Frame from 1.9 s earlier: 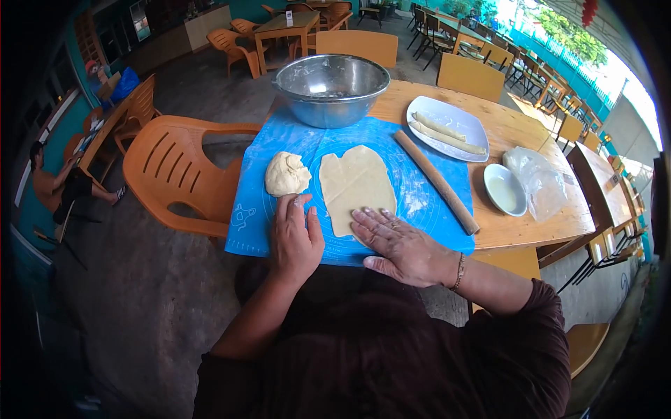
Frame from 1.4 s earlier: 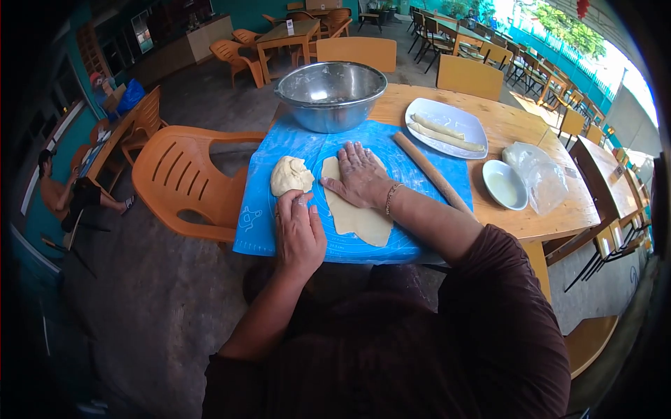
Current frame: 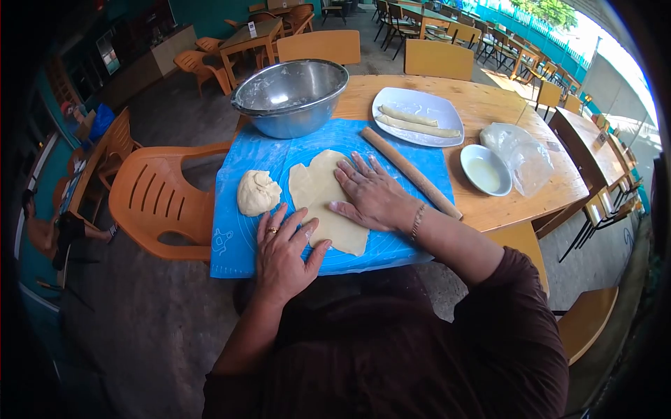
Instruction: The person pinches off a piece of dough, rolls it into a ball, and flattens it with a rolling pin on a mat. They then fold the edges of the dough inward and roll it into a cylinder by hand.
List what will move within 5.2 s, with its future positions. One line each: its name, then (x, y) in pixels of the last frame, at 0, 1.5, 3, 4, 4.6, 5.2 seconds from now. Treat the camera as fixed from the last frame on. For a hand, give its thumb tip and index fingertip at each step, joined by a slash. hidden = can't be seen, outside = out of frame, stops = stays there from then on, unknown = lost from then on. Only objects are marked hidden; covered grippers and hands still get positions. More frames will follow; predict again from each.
left hand: (324, 242)/(313, 222) (327, 240)/(310, 217) (303, 236)/(287, 214) (303, 238)/(288, 215) (319, 251)/(313, 237) (336, 249)/(332, 235)
right hand: (333, 203)/(340, 167) (498, 142)/(500, 146) (322, 251)/(313, 213) (350, 238)/(345, 195) (360, 275)/(339, 242) (360, 259)/(356, 244)

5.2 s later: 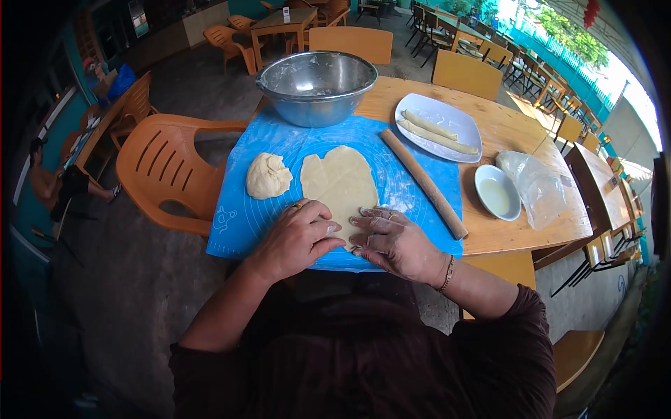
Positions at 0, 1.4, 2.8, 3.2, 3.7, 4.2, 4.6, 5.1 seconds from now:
left hand: (338, 245)/(336, 230) (344, 240)/(343, 230) (345, 239)/(341, 234) (349, 241)/(344, 232) (346, 232)/(341, 229) (349, 235)/(343, 227) (344, 227)/(340, 222) (344, 226)/(342, 220)
right hand: (360, 259)/(358, 243) (364, 243)/(365, 233) (364, 249)/(357, 229) (365, 242)/(366, 233) (363, 232)/(368, 224) (365, 235)/(368, 226) (363, 231)/(364, 222) (364, 239)/(357, 218)

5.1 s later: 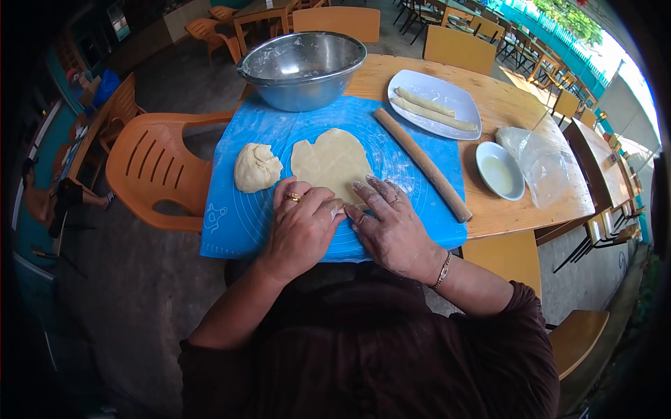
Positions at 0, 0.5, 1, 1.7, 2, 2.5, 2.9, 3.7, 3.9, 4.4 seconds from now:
flat sheet of pale dough: (331, 171) (330, 171) (330, 170) (330, 170) (329, 169) (328, 168) (331, 165) (333, 160) stops
left hand: (341, 215)/(338, 209) (334, 217)/(328, 208) (328, 219)/(325, 208) (319, 220)/(312, 213) (331, 220)/(329, 208) (322, 212)/(322, 201) (344, 243)/(337, 202) (367, 253)/(339, 187) (367, 232)/(333, 173) (364, 218)/(332, 163)
right hand: (363, 228)/(354, 206) (354, 219)/(345, 195) (356, 224)/(343, 199) (353, 215)/(347, 196) (348, 210)/(343, 196) (353, 210)/(349, 194) (354, 230)/(349, 201) (353, 222)/(352, 184) (349, 203)/(349, 167) (351, 199)/(347, 164)

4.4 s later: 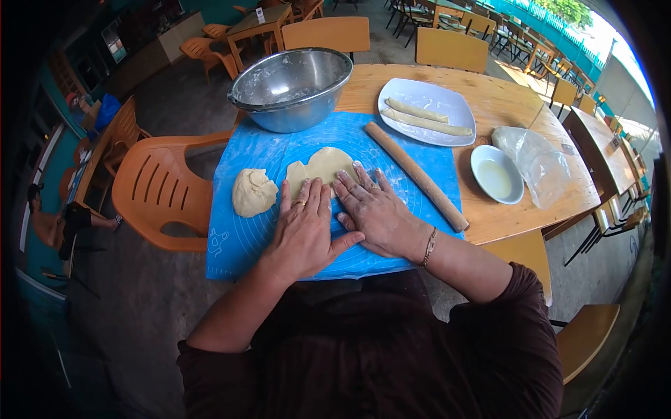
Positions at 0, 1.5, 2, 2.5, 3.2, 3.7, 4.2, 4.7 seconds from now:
flat sheet of pale dough: (322, 176) (319, 164) (313, 159) (314, 147) (320, 149) (321, 163) (323, 171) (326, 165)
left hand: (358, 236)/(323, 184) (346, 212)/(312, 169) (340, 200)/(308, 161) (312, 156)/(306, 146) (322, 153)/(320, 153) (340, 173)/(338, 157) (321, 172)/(317, 153) (334, 188)/(321, 146)
right hand: (344, 217)/(339, 183) (341, 202)/(334, 162) (334, 194)/(330, 155) (324, 155)/(321, 132) (349, 118)/(349, 109) (337, 131)/(335, 128) (347, 152)/(350, 145) (338, 169)/(334, 143)

